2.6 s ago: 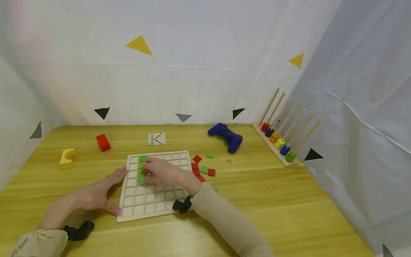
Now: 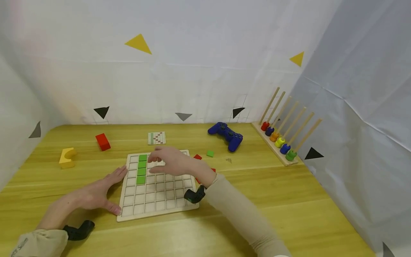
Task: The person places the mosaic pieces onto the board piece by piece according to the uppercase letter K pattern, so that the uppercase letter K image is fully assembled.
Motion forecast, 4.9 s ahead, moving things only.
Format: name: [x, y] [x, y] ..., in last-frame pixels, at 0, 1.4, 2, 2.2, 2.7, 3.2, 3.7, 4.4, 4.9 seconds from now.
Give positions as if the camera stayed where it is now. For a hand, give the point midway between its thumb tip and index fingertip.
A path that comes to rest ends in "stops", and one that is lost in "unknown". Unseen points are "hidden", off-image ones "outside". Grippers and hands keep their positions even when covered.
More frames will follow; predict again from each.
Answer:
green square tile: [211, 153] [211, 153] [210, 153] [210, 153] [210, 154] [210, 153] [209, 150] [203, 148] [188, 151]
right hand: [154, 169] [213, 150] [215, 154] [215, 154] [216, 154] [216, 154] [214, 151] [207, 149] [194, 153]

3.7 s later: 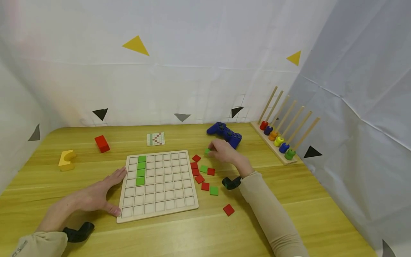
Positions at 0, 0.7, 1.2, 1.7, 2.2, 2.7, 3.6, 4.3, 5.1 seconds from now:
green square tile: [207, 151] [201, 148] [187, 152] [170, 155] [156, 162] [149, 172] [140, 188] stops
right hand: [213, 151] [206, 149] [192, 154] [176, 158] [162, 164] [155, 173] [144, 190] stops

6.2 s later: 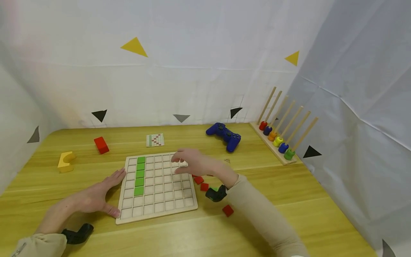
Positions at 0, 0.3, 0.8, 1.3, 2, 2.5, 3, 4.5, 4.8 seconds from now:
green square tile: [203, 170] [203, 170] [203, 170] [203, 170] [202, 169] [204, 168] [203, 167] [193, 162] [177, 164]
right hand: [177, 168] [192, 165] [208, 167] [209, 171] [209, 170] [211, 169] [210, 168] [200, 164] [185, 166]

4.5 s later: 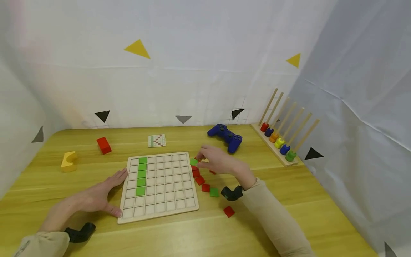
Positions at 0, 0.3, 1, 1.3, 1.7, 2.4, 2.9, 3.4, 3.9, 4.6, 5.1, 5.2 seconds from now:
green square tile: [195, 163] [179, 164] [147, 180] [142, 189] [139, 199] stops
right hand: [201, 164] [186, 167] [155, 181] [149, 190] [147, 199] [147, 201] [147, 201] [147, 200] [147, 199] [169, 183] [197, 176] [202, 176]

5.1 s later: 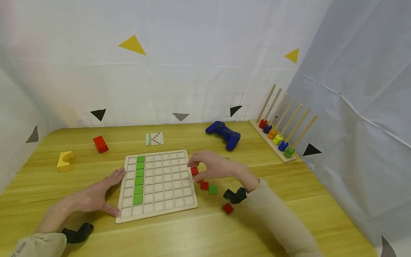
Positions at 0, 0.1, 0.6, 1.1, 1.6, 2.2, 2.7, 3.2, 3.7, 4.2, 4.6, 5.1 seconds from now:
green square tile: [213, 189] [213, 189] [213, 189] [213, 189] [212, 190] [213, 187] [214, 186] [213, 186] [213, 186] [203, 180] [178, 183] [153, 190]
right hand: [195, 175] [200, 175] [217, 179] [218, 182] [217, 189] [218, 188] [219, 187] [218, 187] [218, 186] [208, 181] [185, 184] [160, 191]

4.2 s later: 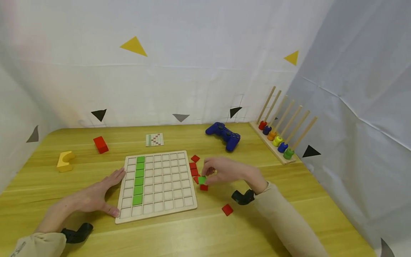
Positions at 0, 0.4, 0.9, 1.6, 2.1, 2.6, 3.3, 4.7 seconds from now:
green square tile: [202, 181] [178, 183] [153, 191] [139, 199] [136, 209] stops
right hand: [208, 182] [185, 185] [160, 191] [145, 200] [144, 210] [144, 211] [144, 210] [204, 165]

